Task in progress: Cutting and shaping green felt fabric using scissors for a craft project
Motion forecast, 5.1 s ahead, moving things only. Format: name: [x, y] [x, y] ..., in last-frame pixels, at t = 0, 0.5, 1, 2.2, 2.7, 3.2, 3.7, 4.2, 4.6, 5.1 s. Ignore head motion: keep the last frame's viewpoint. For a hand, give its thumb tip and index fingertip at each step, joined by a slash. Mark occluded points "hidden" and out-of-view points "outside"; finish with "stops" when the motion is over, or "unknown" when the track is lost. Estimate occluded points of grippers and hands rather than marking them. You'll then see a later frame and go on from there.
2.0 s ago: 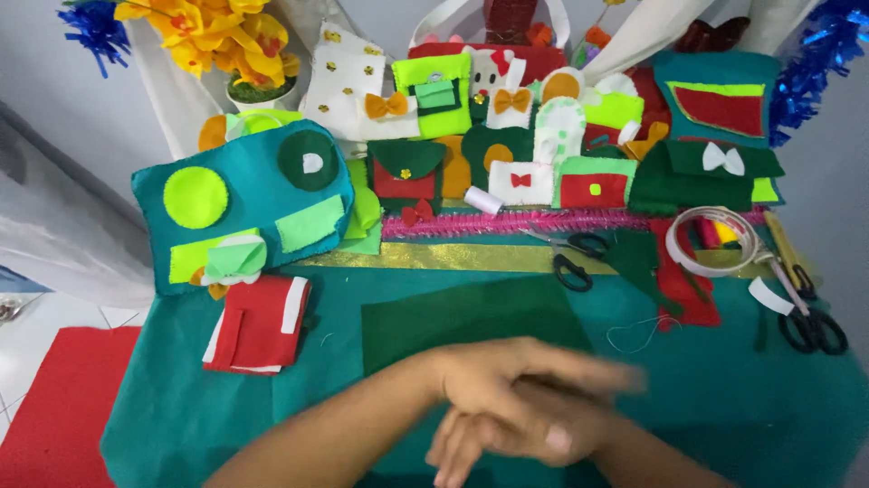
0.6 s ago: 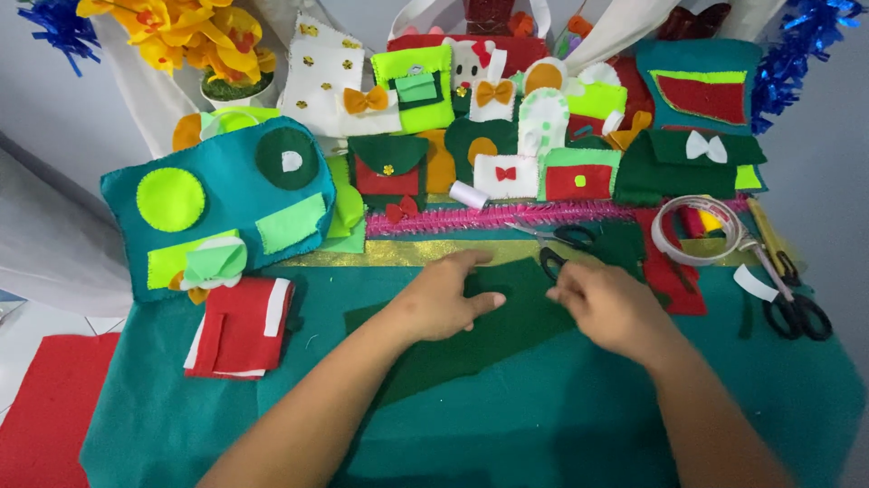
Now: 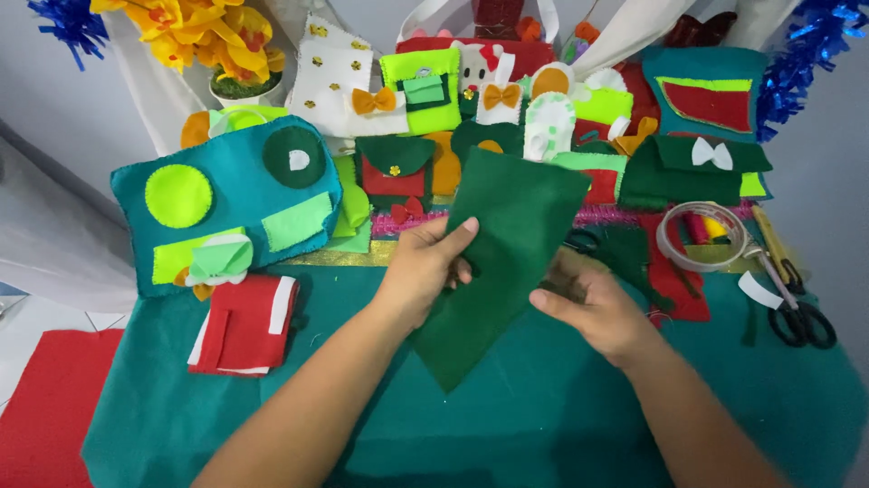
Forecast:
dark green felt sheet: [498, 255] [476, 251] [484, 250] [461, 218] [453, 260] stops
small black-handled scissors: [581, 240] [581, 240] [571, 255] [611, 236] [536, 315] [541, 328] [548, 322] stops
left hand: [474, 225]/[480, 231] [461, 209]/[468, 226] [460, 221]/[472, 229] [449, 207]/[449, 215] [453, 234]/[437, 241] stops
right hand: [515, 288]/[519, 283] [578, 267]/[573, 266] [575, 271]/[582, 229] [594, 254]/[616, 219] [519, 330]/[529, 321] [531, 334]/[532, 344] [528, 338]/[534, 341] [526, 349]/[548, 343] [526, 352]/[549, 344] [525, 339]/[540, 339]

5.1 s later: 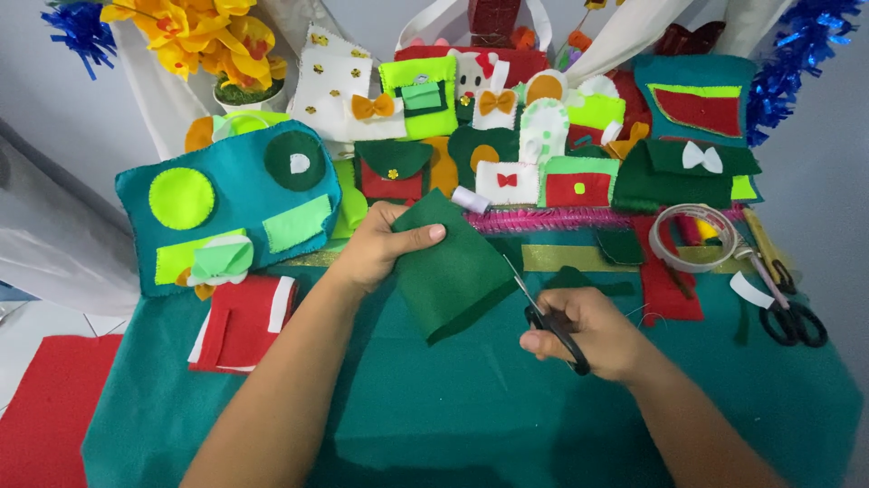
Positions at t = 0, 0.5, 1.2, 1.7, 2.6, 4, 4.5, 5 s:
dark green felt sheet: [452, 266] [453, 265] [451, 265] [451, 263] [468, 284] stops
left hand: [452, 230]/[437, 245] [456, 229]/[441, 246] [454, 228]/[440, 242] [453, 225]/[439, 240] [479, 246]/[462, 259] [476, 244]/[464, 257] stops

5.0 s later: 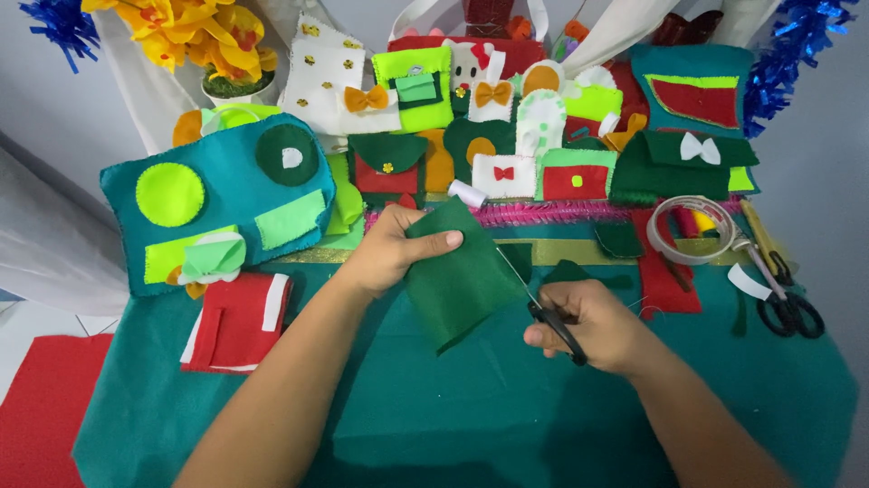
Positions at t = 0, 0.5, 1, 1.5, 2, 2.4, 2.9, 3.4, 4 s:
dark green felt sheet: [462, 275] [462, 275] [469, 283] [474, 292] [473, 290] [473, 290] [473, 289] [477, 295] [481, 307]
left hand: [471, 236]/[457, 251] [466, 237]/[454, 250] [481, 249]/[463, 262] [488, 256]/[471, 269] [484, 256]/[470, 267] [485, 253]/[471, 266] [485, 251]/[469, 264] [492, 264]/[472, 275] [511, 275]/[487, 290]
right hand: [520, 332]/[548, 338] [521, 334]/[546, 340] [519, 328]/[539, 340] [512, 320]/[539, 339] [516, 322]/[545, 338] [514, 323]/[546, 338] [515, 324]/[545, 337] [518, 313]/[538, 336] [507, 309]/[540, 333]

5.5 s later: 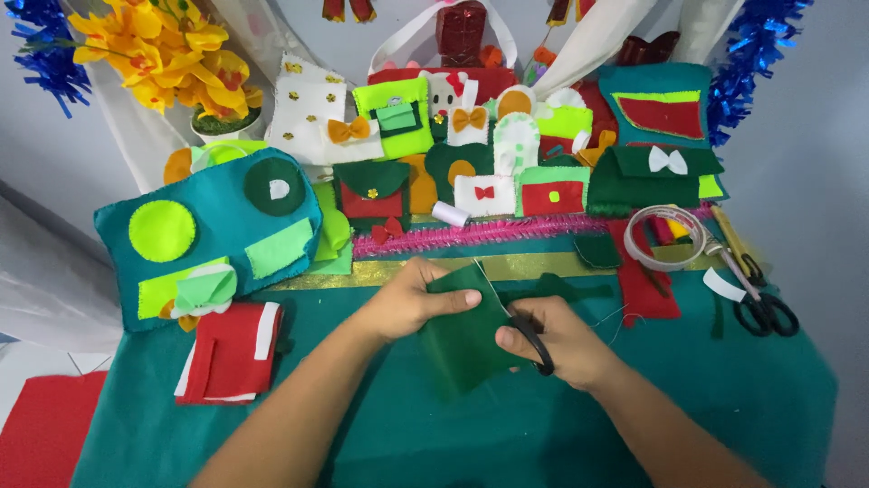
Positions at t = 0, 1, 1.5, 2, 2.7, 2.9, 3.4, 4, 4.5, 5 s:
dark green felt sheet: [468, 329] [467, 327] [464, 319] [450, 265] [425, 270] [433, 271] [417, 230] [421, 226] [491, 326] [488, 300]
small black-handled scissors: [515, 321] [515, 314] [525, 301] [647, 238] [570, 255] [561, 266] [554, 274] [564, 248] [561, 282] [570, 276]
left hand: [490, 300]/[466, 317] [489, 295]/[465, 314] [474, 285]/[457, 299] [414, 217]/[430, 223] [399, 197]/[408, 214] [411, 208]/[418, 223] [359, 184]/[377, 188] [363, 190]/[384, 179] [478, 297]/[506, 270] outside
right hand: [486, 326]/[520, 350] [492, 322]/[530, 342] [499, 307]/[521, 328] [604, 230]/[611, 224] [550, 276]/[560, 266] [535, 291]/[539, 260] [557, 295]/[571, 272] [564, 272]/[579, 246] [511, 333]/[524, 280] [523, 301]/[540, 270]

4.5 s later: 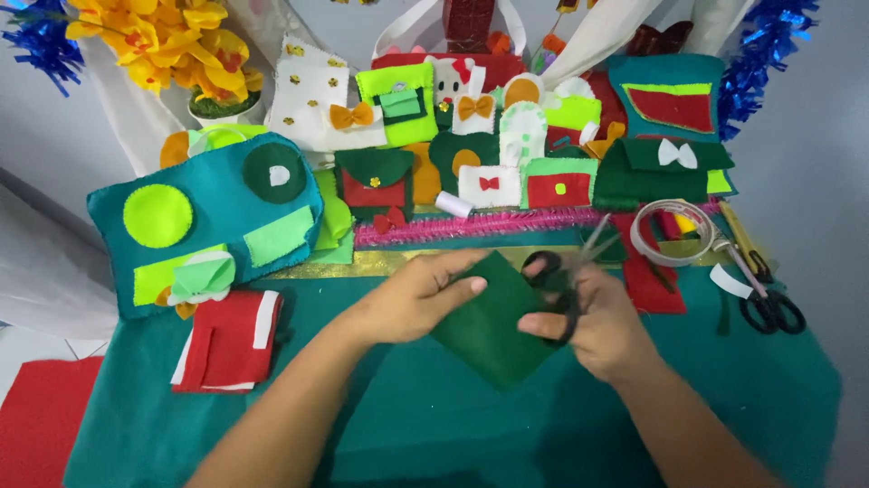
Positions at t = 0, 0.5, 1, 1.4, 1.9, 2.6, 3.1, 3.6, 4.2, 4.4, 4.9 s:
dark green felt sheet: [496, 319] [492, 293] [452, 237] [476, 237] [499, 240] [525, 276] [509, 314] [474, 290] [432, 232] [425, 295] [434, 266]
small black-handled scissors: [568, 275] [578, 269] [633, 251] [631, 242] [632, 244] [625, 252] [620, 264] [604, 242] [608, 232] [608, 233] [561, 299]
left hand: [484, 290]/[514, 262] [539, 485]/outside [502, 323]/[499, 278] [313, 267]/[422, 184] [401, 220]/[356, 164] [482, 285]/[480, 221] [493, 310]/[502, 231] [456, 287]/[470, 251] [406, 219]/[414, 170] [433, 253]/[439, 228] [420, 240]/[439, 203]
right hand: [516, 326]/[530, 273] [529, 295]/[547, 263] [569, 270]/[599, 231] [571, 267]/[611, 241] [576, 253]/[615, 221] [574, 278]/[587, 232] [574, 299]/[593, 249] [558, 267]/[577, 233] [591, 237]/[580, 245] [597, 231]/[570, 241] [542, 320]/[558, 305]

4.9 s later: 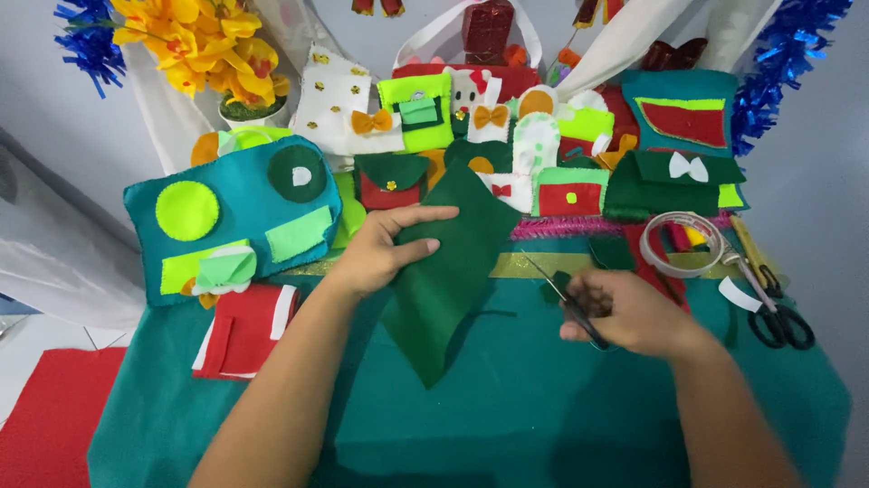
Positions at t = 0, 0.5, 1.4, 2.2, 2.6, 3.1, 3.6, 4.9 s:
dark green felt sheet: [448, 268] [466, 276] [477, 291] [474, 288] [471, 289] [471, 285] [470, 286] [480, 293]
small black-handled scissors: [570, 305] [551, 326] [558, 339] stops
left hand: [435, 243]/[454, 208] [444, 258]/[462, 225] [461, 300]/[490, 240] [463, 298]/[491, 232] [460, 294]/[485, 228] [458, 299]/[483, 227] [456, 299]/[480, 225] [470, 316]/[498, 237]
right hand: [551, 325]/[567, 311] [539, 354]/[538, 348] [545, 378]/[553, 367] [547, 377]/[552, 363] [548, 377]/[558, 361] [549, 373]/[561, 362] [555, 372]/[557, 361] [555, 376]/[557, 363]

